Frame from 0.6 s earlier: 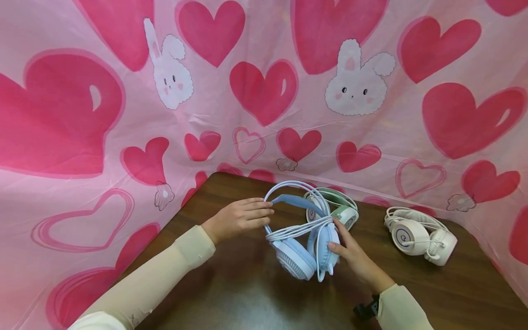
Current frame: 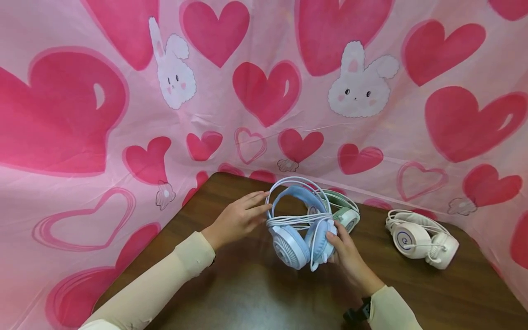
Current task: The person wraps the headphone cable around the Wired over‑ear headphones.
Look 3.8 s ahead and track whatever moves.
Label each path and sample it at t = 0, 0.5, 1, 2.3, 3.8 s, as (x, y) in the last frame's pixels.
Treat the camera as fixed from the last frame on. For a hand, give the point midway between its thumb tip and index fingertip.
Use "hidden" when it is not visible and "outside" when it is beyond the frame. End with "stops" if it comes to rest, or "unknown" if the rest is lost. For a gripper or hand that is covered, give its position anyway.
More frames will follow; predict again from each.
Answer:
light blue over-ear headphones: (300, 227) (294, 215) (284, 210) (259, 198) hidden
left hand: (268, 215) (260, 207) (258, 208) (241, 194) unknown
right hand: (329, 228) (321, 218) (306, 213) (276, 199) unknown

